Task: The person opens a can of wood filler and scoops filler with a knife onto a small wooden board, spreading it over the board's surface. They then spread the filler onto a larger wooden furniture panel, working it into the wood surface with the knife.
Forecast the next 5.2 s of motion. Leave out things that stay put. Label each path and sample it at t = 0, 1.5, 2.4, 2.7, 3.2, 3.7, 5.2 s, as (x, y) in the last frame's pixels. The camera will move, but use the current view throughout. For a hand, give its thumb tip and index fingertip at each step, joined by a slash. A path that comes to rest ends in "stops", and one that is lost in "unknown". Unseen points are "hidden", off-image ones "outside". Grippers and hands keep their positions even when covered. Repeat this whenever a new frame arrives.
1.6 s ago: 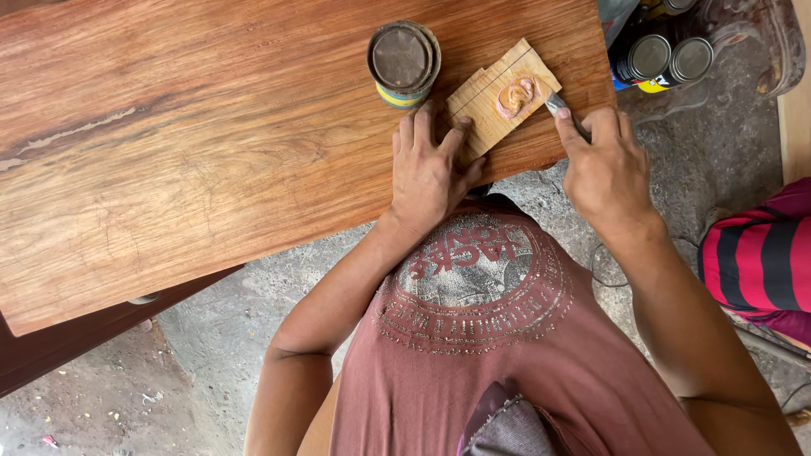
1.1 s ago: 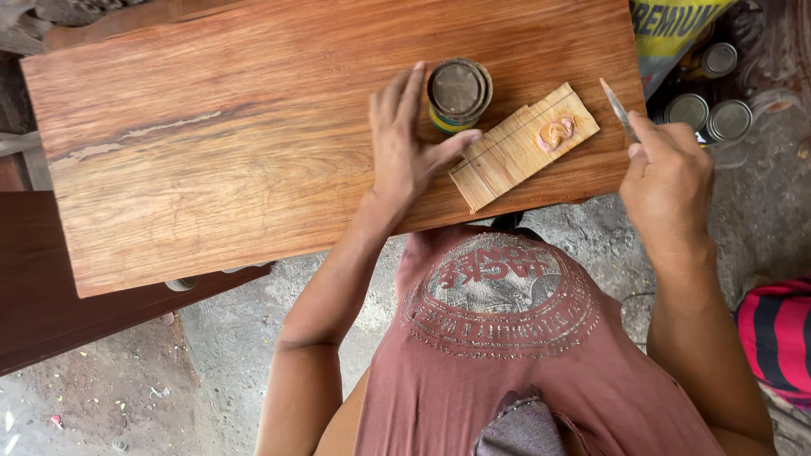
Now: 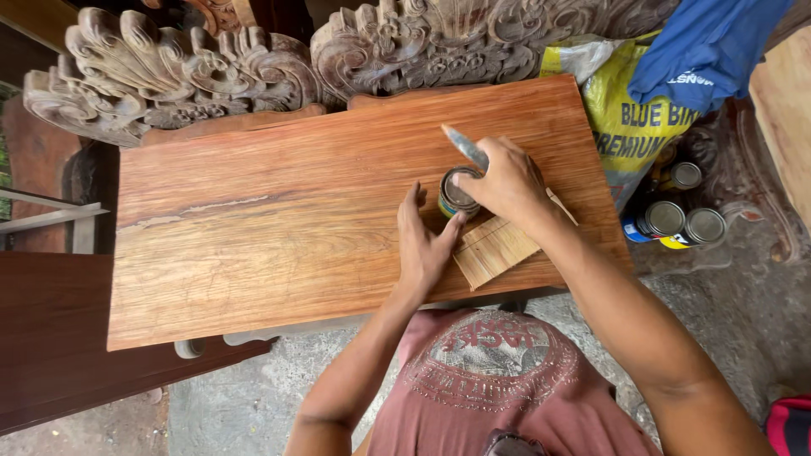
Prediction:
small yellow-green filler can: (459, 193) (616, 269) (614, 265) (614, 265) (614, 265) hidden hidden
metal knife with dark handle: (470, 151) (623, 264) (638, 282) (655, 296) (635, 252) (546, 281) (554, 267)
left hand: (459, 217)/(416, 184) (655, 308)/(670, 275) (622, 308)/(632, 276) (523, 293)/(502, 244) (481, 297)/(450, 239) (482, 302)/(458, 240) (488, 301)/(462, 238)
right hand: (455, 184)/(474, 158) (604, 270)/(634, 262) (627, 254)/(633, 262) (639, 281)/(644, 288) (642, 282)/(642, 271) (563, 292)/(561, 273) (568, 282)/(559, 268)

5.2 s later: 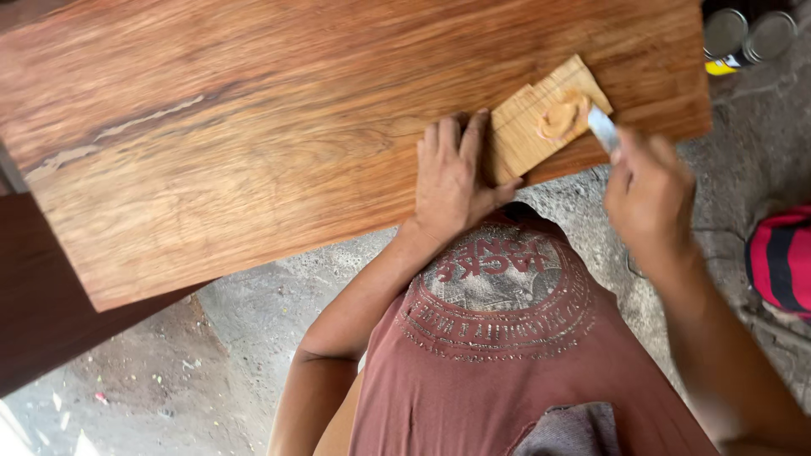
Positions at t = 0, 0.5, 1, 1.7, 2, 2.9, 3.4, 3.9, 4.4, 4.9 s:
metal knife with dark handle: (606, 133) (603, 129) (594, 140) (615, 111) (610, 107) (566, 158) (560, 159) (598, 112) (590, 135) (595, 109)
right hand: (624, 152)/(614, 133) (617, 167)/(604, 149) (624, 150)/(611, 143) (630, 132)/(612, 125) (623, 133)/(611, 127) (594, 167)/(594, 144) (586, 160)/(581, 140) (612, 146)/(601, 136) (618, 140)/(607, 135) (625, 134)/(614, 124)

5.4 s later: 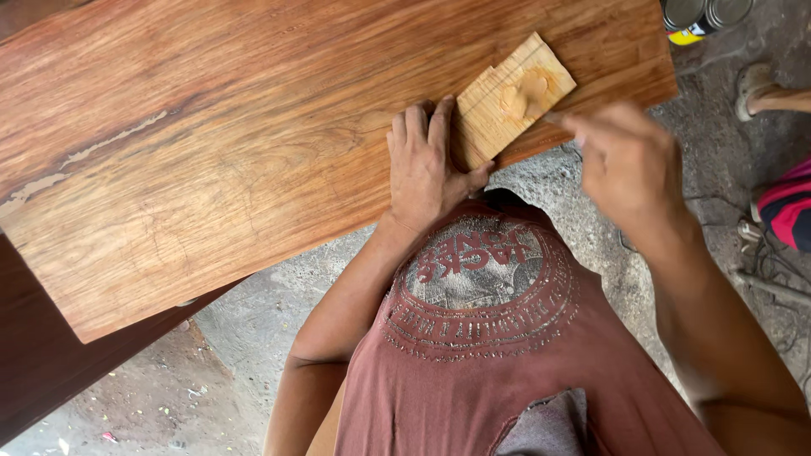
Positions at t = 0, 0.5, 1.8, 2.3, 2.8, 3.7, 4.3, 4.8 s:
small wooden mixing board: (512, 100) (509, 102) (510, 103) (510, 106) (293, 101) (431, 31) (431, 31) (385, 60)
metal knife with dark handle: (554, 118) (543, 113) (587, 96) (607, 99) (530, 100) outside outside outside
left hand: (490, 169)/(446, 94) (489, 169)/(445, 94) (490, 172)/(446, 95) (481, 183)/(442, 98) (321, 169)/(252, 128) (678, 78)/(629, 57) (610, 58)/(605, 34) (408, 138)/(330, 125)
right hand: (581, 137)/(566, 126) (586, 124)/(570, 113) (599, 117)/(599, 89) (622, 126)/(616, 108) (560, 106)/(576, 73) outside outside outside

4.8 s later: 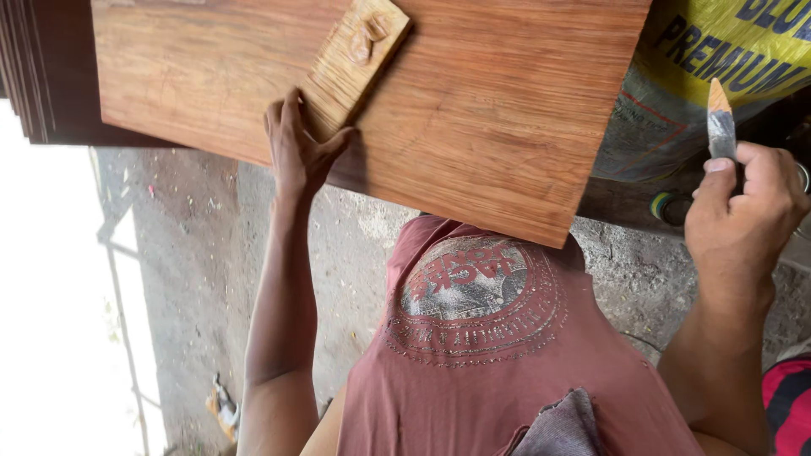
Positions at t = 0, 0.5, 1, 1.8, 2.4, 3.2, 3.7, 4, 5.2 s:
small wooden mixing board: (352, 66) (446, 135) (446, 138) (449, 138) (418, 77) (432, 79) (432, 77) (478, 33) (475, 37)
metal knife with dark handle: (721, 132) (543, 178) (518, 164) (475, 175) (589, 174) (615, 181) (597, 175) (575, 156) (627, 176)
left hand: (358, 135)/(297, 89) (417, 194)/(398, 111) (426, 196)/(409, 114) (429, 194)/(411, 116) (409, 147)/(373, 70) (410, 145)/(383, 64) (408, 138)/(385, 58) (455, 95)/(436, 2) (460, 90)/(441, 0)
right hand: (726, 176)/(724, 174) (559, 215)/(558, 194) (522, 199)/(523, 177) (481, 203)/(481, 187) (607, 216)/(599, 194) (611, 217)/(612, 194) (596, 207)/(605, 192) (563, 188)/(579, 173) (602, 215)/(617, 194)

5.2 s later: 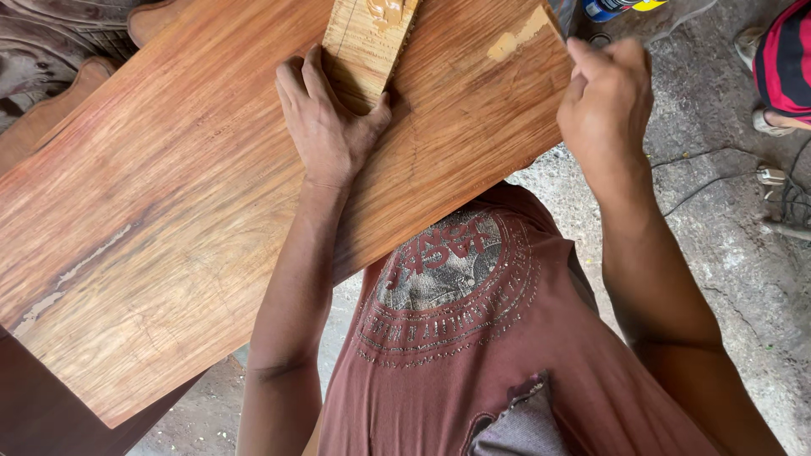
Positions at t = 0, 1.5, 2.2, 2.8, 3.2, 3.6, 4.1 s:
metal knife with dark handle: (560, 33) (558, 36) (496, 74) (473, 82) (486, 80) (583, 37) (564, 16)
right hand: (571, 75)/(566, 51) (570, 76)/(566, 57) (509, 105)/(511, 89) (501, 102)/(499, 86) (507, 107)/(504, 88) (622, 48)/(603, 33) outside/(577, 14)

